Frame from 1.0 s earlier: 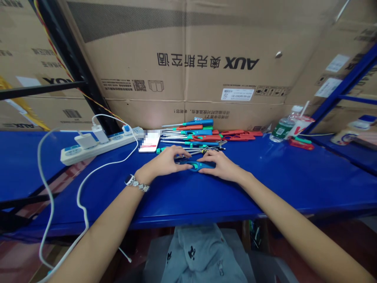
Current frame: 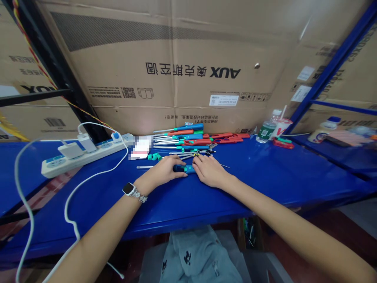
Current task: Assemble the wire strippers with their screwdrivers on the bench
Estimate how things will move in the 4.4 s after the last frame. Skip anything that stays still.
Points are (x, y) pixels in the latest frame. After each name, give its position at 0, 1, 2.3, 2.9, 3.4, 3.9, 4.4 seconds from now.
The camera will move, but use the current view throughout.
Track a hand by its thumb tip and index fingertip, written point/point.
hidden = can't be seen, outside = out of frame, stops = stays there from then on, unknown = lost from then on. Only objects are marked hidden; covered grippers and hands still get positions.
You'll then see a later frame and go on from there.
blue utility lighter with long metal nozzle: (184, 169) (183, 169) (183, 164) (182, 151) (175, 149) (174, 151) (179, 142)
left hand: (188, 175)/(188, 166) (184, 171)/(181, 168) (185, 167)/(183, 166) (181, 153)/(178, 144) (180, 137)/(185, 151) (170, 127)/(170, 146) (190, 137)/(189, 151)
right hand: (193, 165)/(194, 165) (190, 166)/(199, 167) (188, 170)/(195, 169) (190, 161)/(192, 164) (178, 155)/(182, 169) (182, 156)/(187, 176) (185, 156)/(189, 173)

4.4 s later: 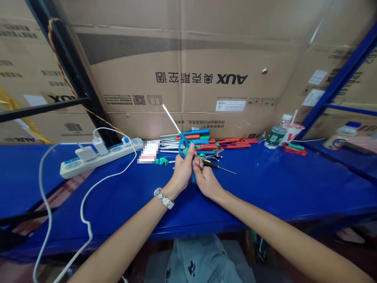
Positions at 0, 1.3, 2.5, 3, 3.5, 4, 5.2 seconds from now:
blue utility lighter with long metal nozzle: (186, 147) (195, 164) (191, 166) (192, 166) (192, 164) (192, 162) (187, 160)
left hand: (197, 142)/(196, 157) (183, 173)/(188, 167) (191, 169)/(185, 169) (190, 170)/(188, 169) (188, 169)/(186, 170) (189, 169)/(190, 161) (187, 164)/(183, 162)
right hand: (191, 162)/(195, 178) (195, 156)/(203, 162) (186, 155)/(194, 165) (192, 155)/(202, 164) (193, 158)/(198, 160) (199, 150)/(205, 158) (184, 155)/(192, 155)

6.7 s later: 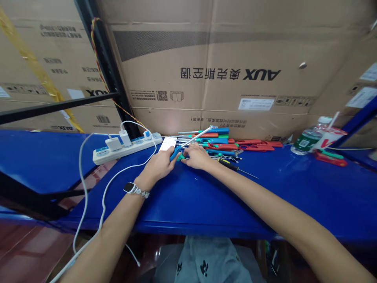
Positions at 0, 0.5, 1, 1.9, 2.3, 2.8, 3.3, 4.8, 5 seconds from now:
blue utility lighter with long metal nozzle: (178, 151) (189, 159) (194, 162) (196, 162) (201, 164) (198, 164) (199, 164) (210, 150) (202, 167)
small green nozzle collar: (182, 158) (229, 143) (234, 147) (230, 147) (222, 151) (213, 156) (203, 162) (205, 142) (195, 164)
left hand: (178, 154)/(173, 158) (190, 163)/(184, 166) (195, 165)/(189, 167) (196, 165)/(189, 167) (199, 168)/(194, 168) (200, 167)/(197, 169) (200, 169)/(197, 173) (194, 166)/(186, 177) (199, 171)/(196, 175)
right hand: (182, 160)/(184, 158) (220, 149)/(221, 150) (236, 141)/(229, 142) (228, 143)/(229, 152) (202, 153)/(208, 166) (200, 157)/(205, 167) (204, 154)/(204, 167) (209, 165)/(209, 160) (212, 179)/(208, 171)

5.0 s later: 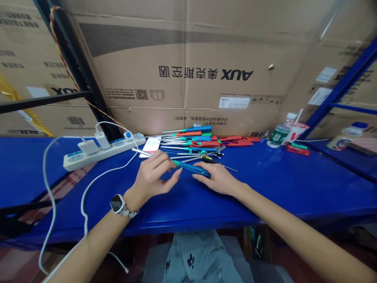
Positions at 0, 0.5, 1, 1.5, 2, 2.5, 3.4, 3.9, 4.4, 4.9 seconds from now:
blue utility lighter with long metal nozzle: (183, 165) (180, 184) (175, 189) (182, 174) stops
black and yellow screwdriver: (216, 161) (216, 161) (216, 161) (216, 161) (216, 161) (216, 161) (211, 147) (223, 145) stops
left hand: (179, 169)/(176, 173) (178, 187)/(185, 179) (171, 193)/(180, 185) (184, 178)/(185, 170) (204, 164)/(202, 158) (200, 157)/(201, 158) (193, 149)/(190, 161) (192, 150)/(189, 163) (194, 151)/(189, 163) (196, 152)/(193, 164)
right hand: (193, 176)/(191, 169) (196, 178)/(189, 174) (180, 176)/(180, 177) (197, 169)/(197, 171) (199, 155)/(201, 156) (201, 152)/(203, 154) (205, 137)/(206, 137) (216, 139)/(217, 145) stops

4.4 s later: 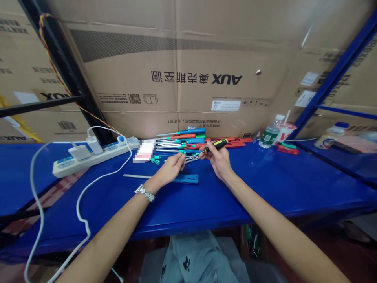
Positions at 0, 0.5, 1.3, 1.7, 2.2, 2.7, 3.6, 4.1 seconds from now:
black and yellow screwdriver: (212, 148) (213, 148) (205, 149) (198, 151) (193, 148) stops
left hand: (187, 154)/(183, 166) (189, 154)/(186, 167) (193, 177)/(191, 171) (192, 177)/(189, 171) (192, 177)/(189, 171) (189, 152)/(187, 150) (205, 140)/(194, 135) (203, 138)/(198, 135)
right hand: (207, 143)/(207, 147) (207, 142)/(208, 146) (197, 143)/(202, 145) (190, 146)/(196, 146) (184, 147)/(192, 148) (184, 148)/(190, 147) (183, 154)/(193, 154) (185, 155)/(192, 156)

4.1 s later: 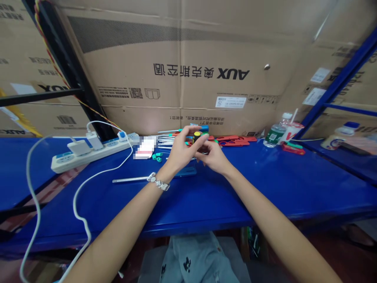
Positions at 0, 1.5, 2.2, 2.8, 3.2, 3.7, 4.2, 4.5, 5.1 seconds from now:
blue utility lighter with long metal nozzle: (179, 173) (179, 173) (179, 173) (179, 173) (179, 173) (179, 173) (179, 173) (179, 173) (172, 178)
black and yellow screwdriver: (197, 141) (201, 142) (199, 143) (201, 141) (197, 141) (198, 141) (200, 150) stops
left hand: (208, 135)/(203, 132) (206, 135)/(209, 138) (207, 133)/(207, 130) (212, 137)/(208, 136) (203, 134)/(208, 135) (202, 134)/(208, 137) (207, 141)/(209, 145) (196, 139)/(201, 142) (191, 181)/(189, 174)

